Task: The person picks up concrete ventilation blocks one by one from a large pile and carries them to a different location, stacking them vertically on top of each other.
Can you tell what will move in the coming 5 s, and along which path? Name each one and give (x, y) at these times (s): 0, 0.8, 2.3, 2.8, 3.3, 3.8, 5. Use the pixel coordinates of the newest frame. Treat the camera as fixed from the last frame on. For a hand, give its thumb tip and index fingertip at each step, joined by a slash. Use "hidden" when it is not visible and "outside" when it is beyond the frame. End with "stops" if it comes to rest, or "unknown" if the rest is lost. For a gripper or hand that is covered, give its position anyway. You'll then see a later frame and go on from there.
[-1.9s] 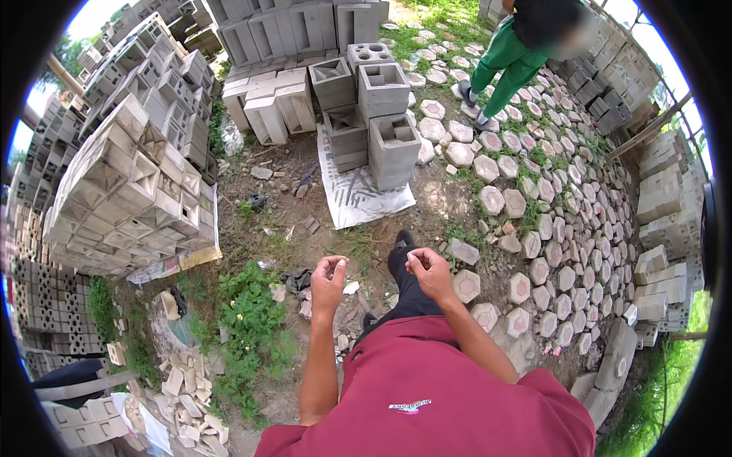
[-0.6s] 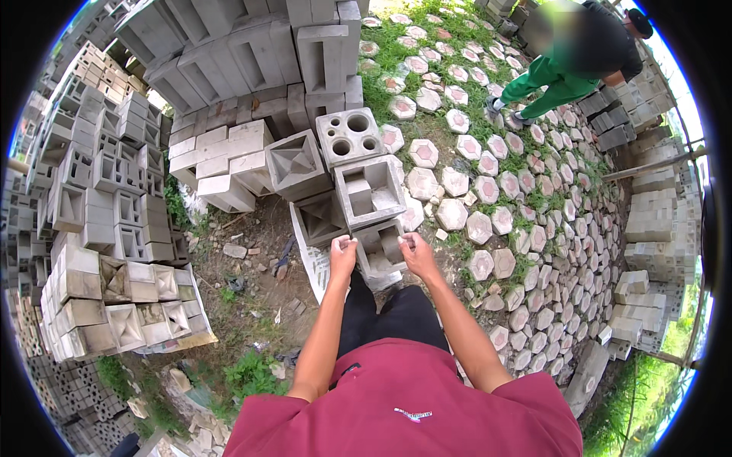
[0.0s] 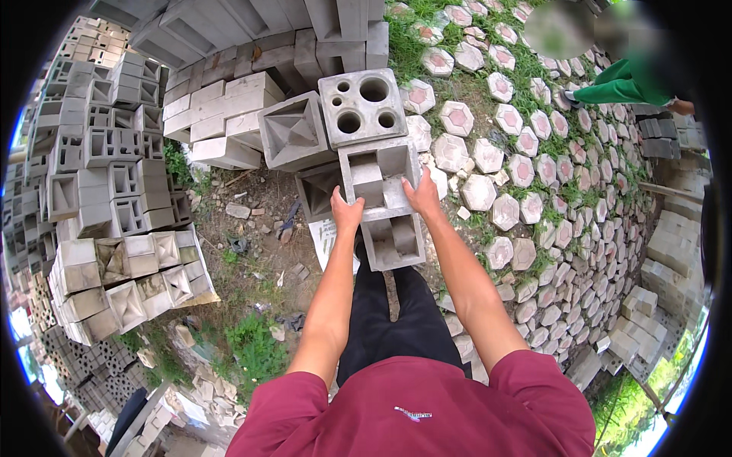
square concrete ventilation block with stepped dividers: (380, 178) (391, 239) outside outside outside outside outside
left hand: (361, 198)/(337, 182) (359, 235)/(353, 228) outside/(462, 445) outside outside outside (500, 456)/(499, 452)
right hand: (406, 179)/(429, 161) (424, 252)/(435, 231) outside outside outside outside outside

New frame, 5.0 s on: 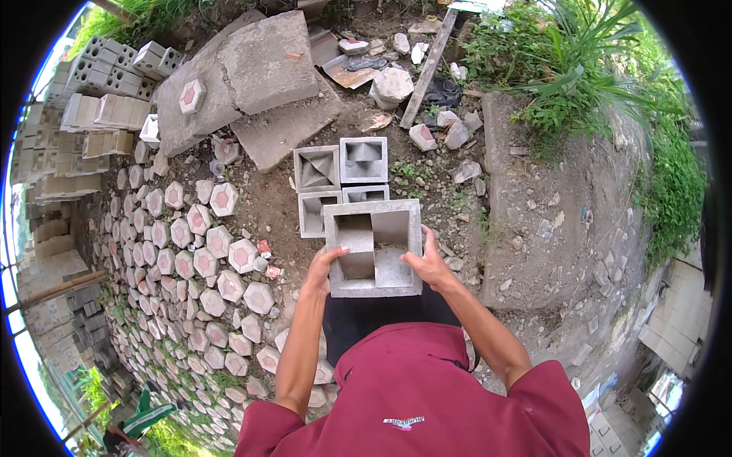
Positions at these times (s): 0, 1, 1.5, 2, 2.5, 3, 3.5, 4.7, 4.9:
square concrete ventilation block with stepped dividers: (374, 248) (368, 169) (367, 165) (367, 162) (367, 162) (364, 155) (355, 162) stops
left hand: (344, 249)/(348, 242) (348, 163)/(345, 169) (348, 158)/(345, 160) (348, 157)/(344, 160) (348, 156)/(345, 156) (347, 169)/(339, 168) (316, 213)/(315, 207) (408, 438)/(402, 434) (421, 456)/(416, 453)
right hand: (404, 255)/(419, 226) (388, 173)/(391, 156) (387, 170)/(392, 154) (386, 168)/(390, 153) (386, 170)/(390, 154) (381, 162)/(395, 156) (359, 202)/(359, 198) (379, 427)/(374, 423) (389, 456)/(385, 453)

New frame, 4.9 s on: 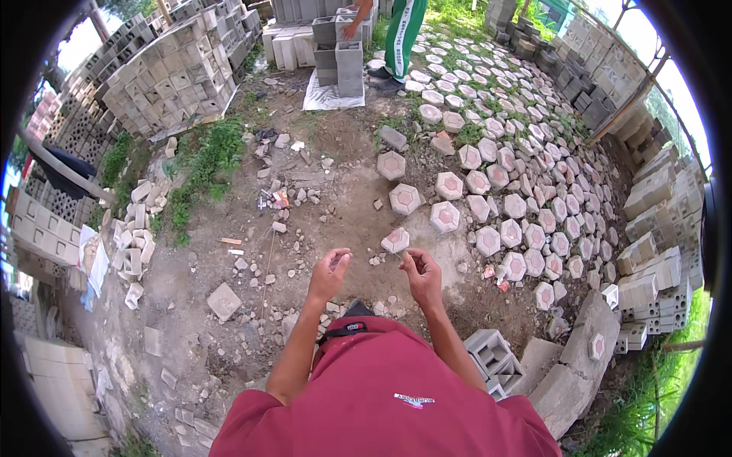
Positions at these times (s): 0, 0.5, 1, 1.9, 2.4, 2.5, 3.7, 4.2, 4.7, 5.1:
left hand: (349, 258)/(351, 252) (351, 193)/(353, 190) (341, 155)/(343, 155) (317, 60)/(318, 62) (320, 45)/(322, 47) (321, 34)/(322, 36) (330, 16)/(330, 20) (340, 33)/(335, 38) (336, 33)/(334, 33) (338, 18)/(337, 28)
right hand: (408, 258)/(408, 254) (408, 191)/(406, 191) (385, 144)/(383, 147) (355, 55)/(354, 58) (354, 39)/(353, 42) (353, 31)/(352, 34) (354, 13)/(356, 16) (358, 36)/(365, 37) (358, 32)/(360, 32) (358, 25)/(362, 25)

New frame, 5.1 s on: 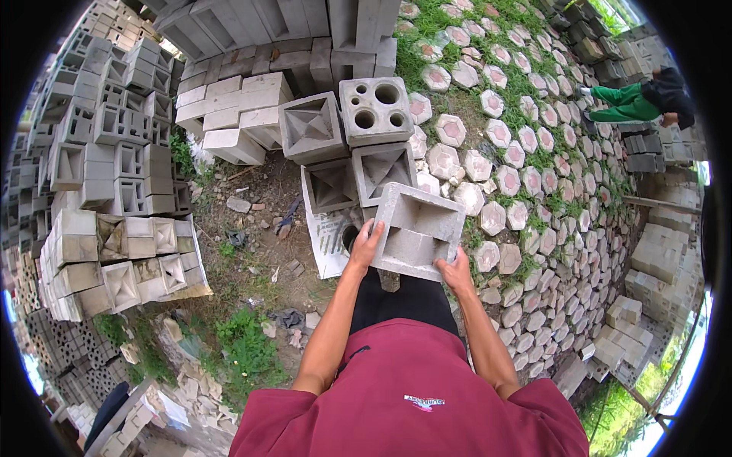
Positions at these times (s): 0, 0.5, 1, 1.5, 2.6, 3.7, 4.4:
square concrete ventilation block with curved divider: (417, 232) (493, 299) (503, 349) (484, 402) outside outside (476, 450)
left hand: (381, 222)/(374, 216) (473, 282)/(469, 262) (512, 316)/(502, 315) (524, 371)/(501, 376) (471, 456)/(463, 450) outside (482, 447)/(481, 443)
right hand: (438, 258)/(442, 241) (522, 329)/(506, 311) (502, 382)/(498, 362) (459, 431)/(464, 414) outside outside (468, 456)/(468, 453)

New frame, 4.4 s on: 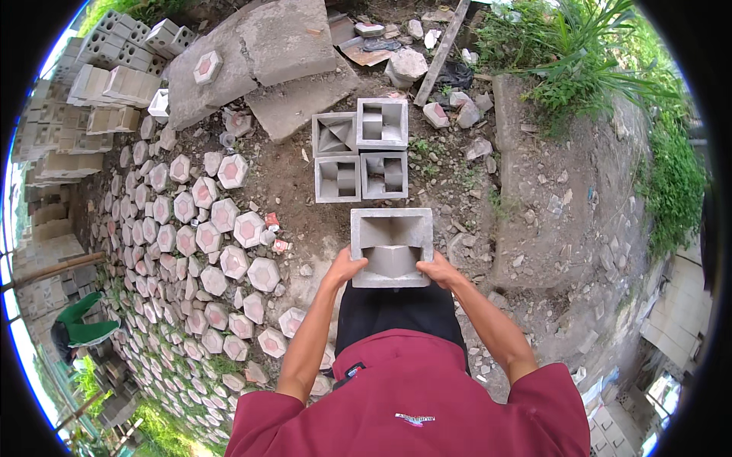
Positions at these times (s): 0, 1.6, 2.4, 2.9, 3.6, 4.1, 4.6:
square concrete ventilation block with curved divider: (391, 247) (386, 188) (386, 177) stops
left hand: (367, 263)/(367, 254) (368, 199)/(357, 187) (368, 187)/(360, 178) (363, 195)/(360, 182) (400, 342)/(387, 335) (434, 407)/(424, 407) (465, 440)/(459, 440)
right hand: (417, 265)/(415, 251) (407, 197)/(408, 186) (403, 188)/(409, 178) (410, 190)/(411, 179) (410, 282)/(401, 273) (413, 395)/(403, 391) (440, 439)/(433, 435)

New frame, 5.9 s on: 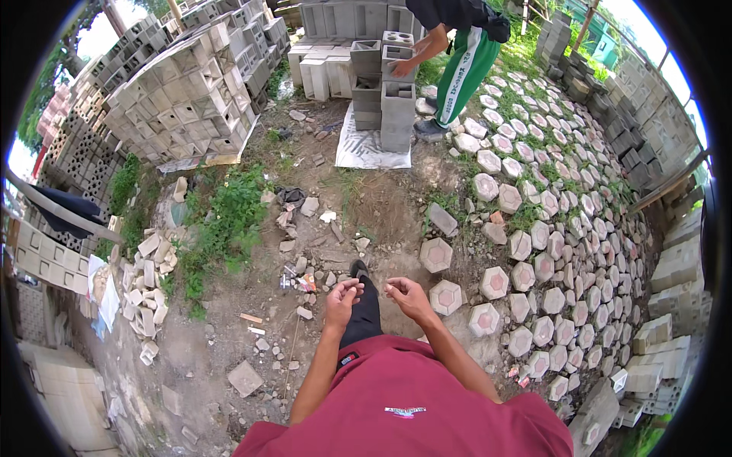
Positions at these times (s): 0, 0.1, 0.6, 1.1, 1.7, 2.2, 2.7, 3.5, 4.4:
weathered square concrete ventilation block: (398, 97) (398, 97) (398, 97) (398, 97) (398, 97) (398, 97) (398, 97) (399, 94) (407, 57)
left hand: (354, 288)/(357, 280) (359, 267)/(362, 261) (329, 173)/(334, 169) (330, 158)/(335, 157) (355, 85)/(358, 87) (376, 86)/(378, 89) (384, 103)/(377, 108) (384, 101)/(378, 101) (390, 56)/(397, 59)
right hand: (388, 287)/(387, 282) (391, 269)/(391, 265) (375, 176)/(376, 174) (360, 143)/(361, 147) (385, 89)/(387, 91) (406, 77)/(406, 82) (415, 107)/(428, 105) (414, 100)/(417, 96) (421, 59)/(425, 78)

